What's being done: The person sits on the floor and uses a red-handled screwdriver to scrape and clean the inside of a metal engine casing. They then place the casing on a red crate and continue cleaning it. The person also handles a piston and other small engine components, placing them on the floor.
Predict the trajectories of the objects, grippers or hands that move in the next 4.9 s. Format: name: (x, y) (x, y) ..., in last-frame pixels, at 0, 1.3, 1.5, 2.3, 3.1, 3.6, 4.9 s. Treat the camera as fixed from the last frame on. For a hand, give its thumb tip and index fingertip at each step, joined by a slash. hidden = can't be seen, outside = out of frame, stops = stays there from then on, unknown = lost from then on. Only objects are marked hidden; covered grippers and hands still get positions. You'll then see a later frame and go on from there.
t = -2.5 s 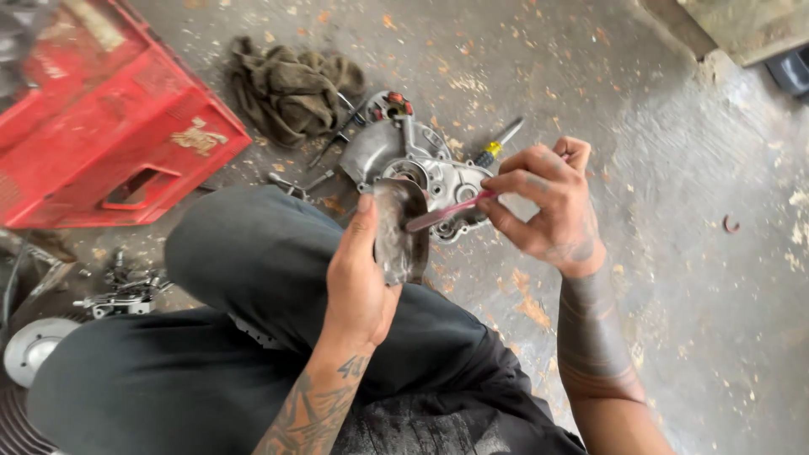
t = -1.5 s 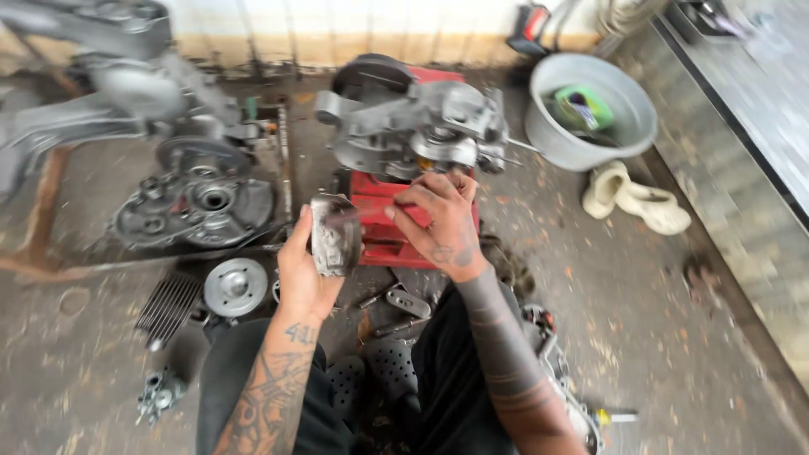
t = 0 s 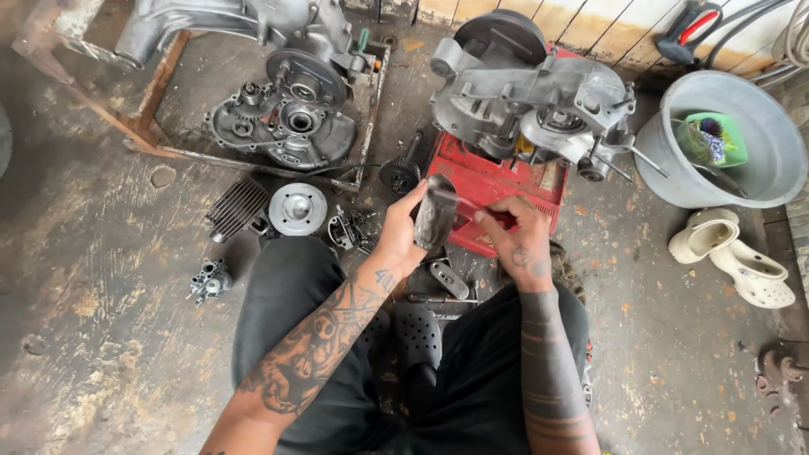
small rounded metal cover: (435, 212) (439, 208) (437, 207) (433, 204) (435, 200) (430, 196) (446, 207)
red-handled brush: (478, 210) (469, 211) (464, 217) (449, 232) (469, 210) (470, 210) (493, 202)
left hand: (427, 184)/(438, 185) (428, 181)/(438, 178) (425, 179)/(433, 174) (422, 175)/(436, 173) (422, 175)/(436, 172) (420, 169)/(431, 168) (442, 173)/(453, 180)
right hand: (472, 220)/(482, 215) (476, 216)/(490, 215) (474, 219)/(486, 220) (460, 228)/(474, 226) (475, 216)/(490, 217) (476, 216)/(495, 214) (502, 200)/(519, 199)

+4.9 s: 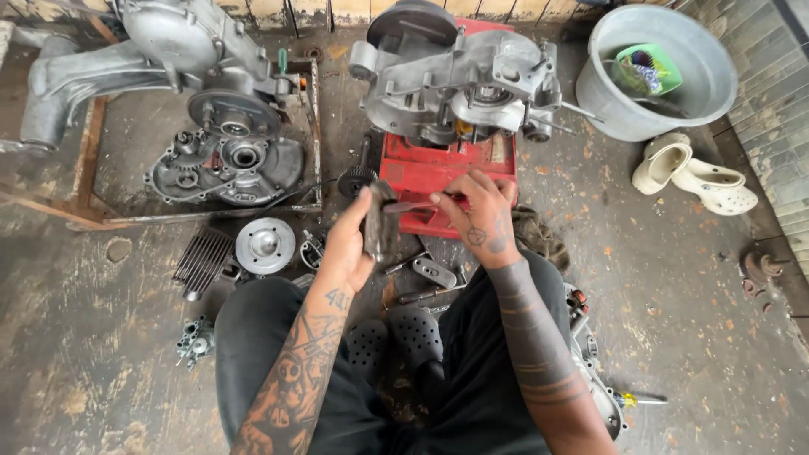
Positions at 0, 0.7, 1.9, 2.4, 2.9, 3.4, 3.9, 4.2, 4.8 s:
small rounded metal cover: (380, 221) (339, 207) (312, 211) (308, 213) (310, 211) (321, 213) (361, 220) stops
red-handled brush: (421, 205) (407, 215) (362, 235) (368, 228) (355, 247) (360, 241) (383, 213) (389, 212) (377, 230)
left hand: (365, 191)/(380, 193) (303, 192)/(330, 164) (259, 206)/(290, 170) (260, 211)/(288, 174) (259, 211)/(289, 175) (275, 201)/(303, 173) (335, 186)/(358, 176) (336, 180)/(361, 176) (316, 187)/(362, 173)
right hand: (428, 201)/(445, 195) (420, 209)/(424, 213) (373, 255)/(379, 258) (376, 249)/(383, 248) (371, 259)/(377, 260) (368, 259)/(378, 262) (394, 227)/(402, 237) (403, 226)/(413, 233) (393, 236)/(403, 247)

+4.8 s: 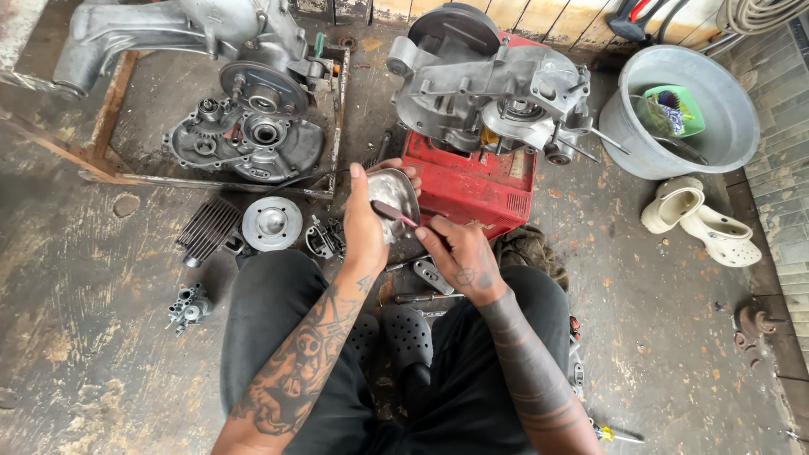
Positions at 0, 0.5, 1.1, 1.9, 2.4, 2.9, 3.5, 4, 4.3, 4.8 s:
small rounded metal cover: (393, 203) (400, 211) (394, 202) (396, 205) (380, 192) (362, 194) (397, 219) (451, 247) (447, 301) (402, 336)
red-handled brush: (404, 220) (417, 203) (419, 206) (422, 203) (412, 220) (419, 218) (419, 223) (486, 221) (472, 274) (418, 320)
left hand: (352, 169)/(398, 162) (367, 173)/(406, 166) (368, 171)/(396, 161) (363, 174)/(394, 166) (357, 168)/(378, 158) (315, 164)/(354, 157) (392, 205)/(390, 184) (447, 244)/(436, 236) (430, 291)/(428, 291) (384, 333)/(385, 320)
right hand: (420, 228)/(428, 241) (429, 218)/(434, 212) (432, 220)/(439, 219) (433, 218)/(442, 217) (427, 232)/(439, 231) (435, 229)/(445, 230) (418, 247)/(429, 240) (484, 242)/(486, 249) (474, 299)/(479, 306) (424, 339)/(428, 340)

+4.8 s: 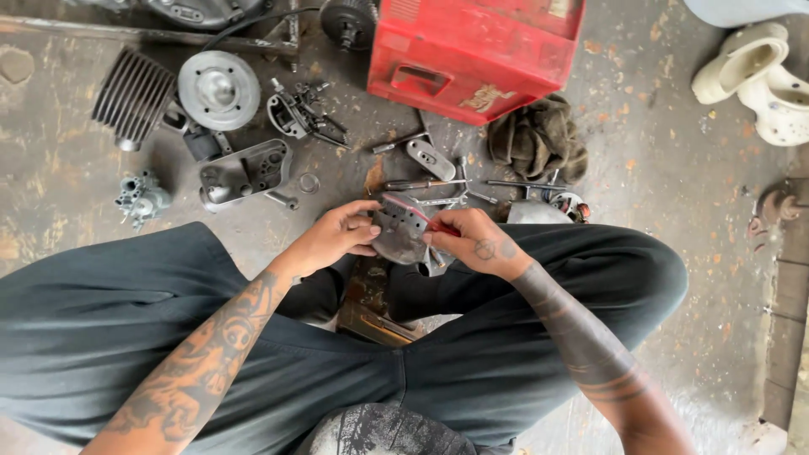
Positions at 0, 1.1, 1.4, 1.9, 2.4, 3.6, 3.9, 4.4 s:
small rounded metal cover: (401, 234) (364, 160) (360, 169) (361, 167) (361, 167) (348, 174) (354, 180) (348, 174)
red-handled brush: (420, 216) (332, 122) (338, 116) (347, 119) (348, 119) (411, 193) (409, 194) (404, 186)
left hand: (378, 231)/(380, 208) (341, 208)/(337, 180) (351, 202)/(347, 172) (349, 203)/(344, 171) (352, 203)/(345, 172) (368, 216)/(367, 180) (367, 214)/(365, 175) (363, 211)/(361, 170)
right hand: (428, 240)/(431, 239) (366, 153)/(371, 146) (368, 152)/(372, 147) (376, 158)/(374, 145) (376, 152)/(374, 141) (434, 194)/(428, 184) (426, 195)/(419, 179) (427, 201)/(418, 175)

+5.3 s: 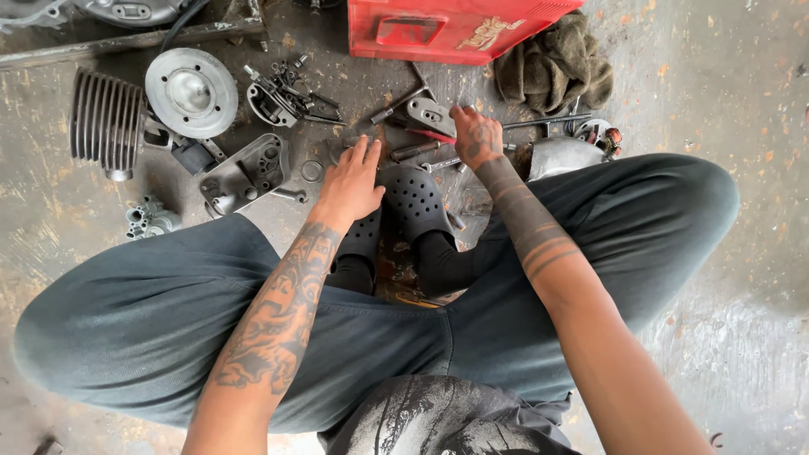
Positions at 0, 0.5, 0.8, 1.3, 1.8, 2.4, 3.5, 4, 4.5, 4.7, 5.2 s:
oblong metal carburetor box casing: (245, 174) (245, 174) (245, 174) (245, 174) (244, 163) (236, 163) (432, 181) (602, 168) outside outside (781, 170)
left hand: (380, 189)/(374, 143) (377, 199)/(368, 156) (368, 197)/(360, 160) (352, 197)/(340, 164) (287, 196)/(263, 165) (244, 186)/(251, 185) (404, 250)/(433, 235) (550, 218)/(530, 119) (741, 169)/outside (747, 139)/outside (688, 229)/(725, 57)
right hand: (463, 131)/(453, 116) (448, 132)/(446, 100) (436, 128)/(435, 95) (405, 111)/(394, 80) (359, 118)/(347, 94) (327, 130)/(324, 115) (492, 175)/(490, 139) (707, 192)/(714, 132) outside outside outside

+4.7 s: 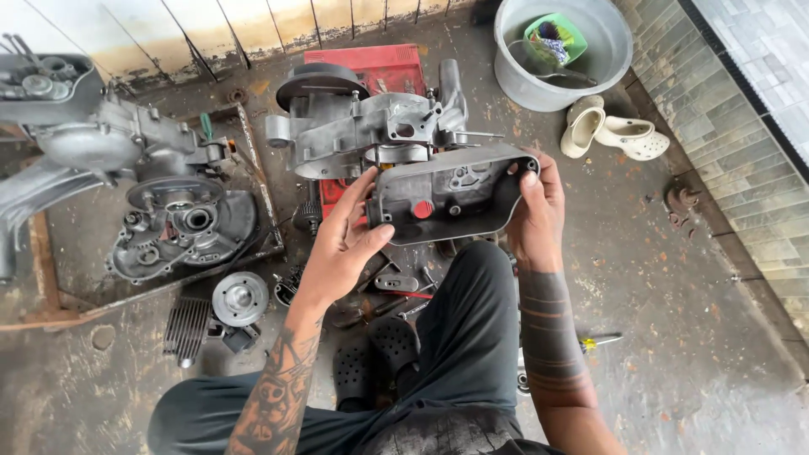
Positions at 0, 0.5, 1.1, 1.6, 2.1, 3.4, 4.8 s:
oblong metal carburetor box casing: (451, 196) (456, 240) (433, 209) (433, 171) (447, 134) (454, 103) (451, 100)
left hand: (398, 233)/(380, 172) (431, 275)/(427, 208) (421, 234)/(400, 193) (410, 209)/(398, 173) (412, 181)/(376, 128) (426, 143)/(390, 107) (419, 124)/(393, 99)
right hand: (532, 173)/(526, 153) (462, 196)/(465, 153) (502, 215)/(511, 183) (500, 186)/(515, 163) (517, 136)/(528, 119) (516, 94)/(515, 97) (507, 97)/(502, 108)

